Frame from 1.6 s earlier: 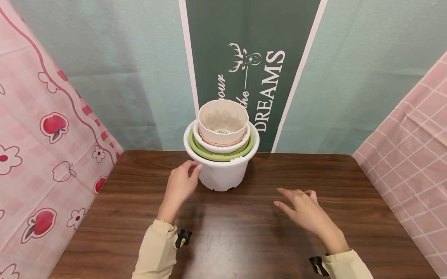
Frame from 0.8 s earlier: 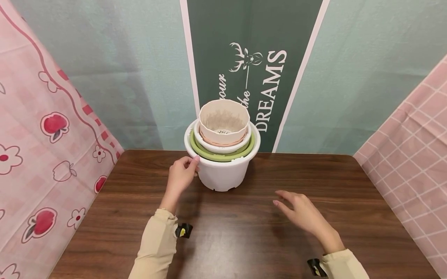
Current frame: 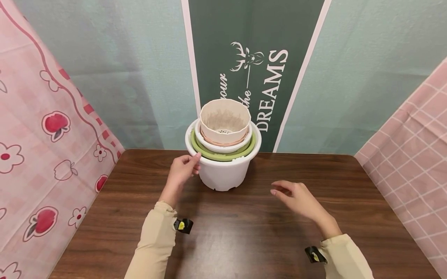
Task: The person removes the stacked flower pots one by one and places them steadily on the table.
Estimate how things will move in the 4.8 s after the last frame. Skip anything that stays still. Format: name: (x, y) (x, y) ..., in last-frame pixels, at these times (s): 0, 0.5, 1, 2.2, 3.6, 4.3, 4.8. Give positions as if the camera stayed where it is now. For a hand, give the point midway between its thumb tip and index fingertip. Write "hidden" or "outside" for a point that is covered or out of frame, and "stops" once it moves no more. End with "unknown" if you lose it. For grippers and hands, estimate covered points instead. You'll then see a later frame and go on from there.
right hand: (277, 192) (275, 177) (273, 167) (262, 145) (250, 131) (250, 127) (249, 126)

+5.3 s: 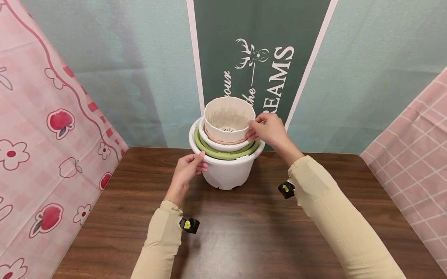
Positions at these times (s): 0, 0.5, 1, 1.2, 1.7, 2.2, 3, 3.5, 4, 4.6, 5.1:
cream faceted flower pot: (229, 119) (229, 119) (229, 119) (229, 119) (231, 118) (232, 115) (234, 111) (236, 108) (243, 104) (255, 103) (264, 103)
right hand: (254, 124) (256, 124) (256, 124) (257, 124) (260, 123) (262, 120) (266, 112) (270, 107) (278, 101) (289, 101) (298, 100)

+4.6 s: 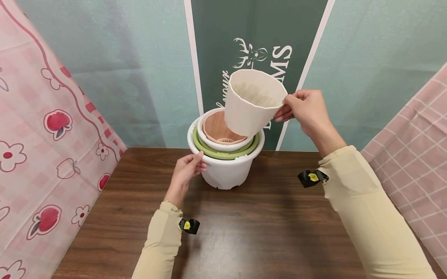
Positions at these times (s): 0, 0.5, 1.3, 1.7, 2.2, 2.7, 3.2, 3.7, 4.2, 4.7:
cream faceted flower pot: (253, 103) (263, 103) (282, 105) (287, 109) (291, 114) (293, 119) (289, 130) (284, 141) (279, 151) (275, 156)
right hand: (287, 100) (296, 100) (317, 105) (323, 109) (325, 114) (326, 120) (321, 131) (314, 143) (306, 154) (302, 159)

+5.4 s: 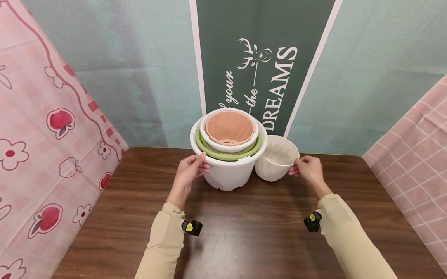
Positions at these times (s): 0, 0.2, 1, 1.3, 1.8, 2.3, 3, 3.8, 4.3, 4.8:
right hand: (302, 162) (302, 162) (298, 161) (296, 160) (292, 159) (292, 159) (295, 155) (291, 148) (285, 143) (282, 139)

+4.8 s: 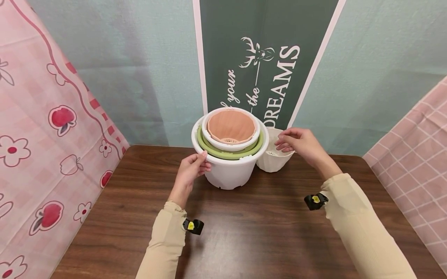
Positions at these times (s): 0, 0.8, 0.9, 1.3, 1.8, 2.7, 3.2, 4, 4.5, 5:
right hand: (284, 138) (276, 130) (274, 130) (269, 127) (265, 127) (260, 127) stops

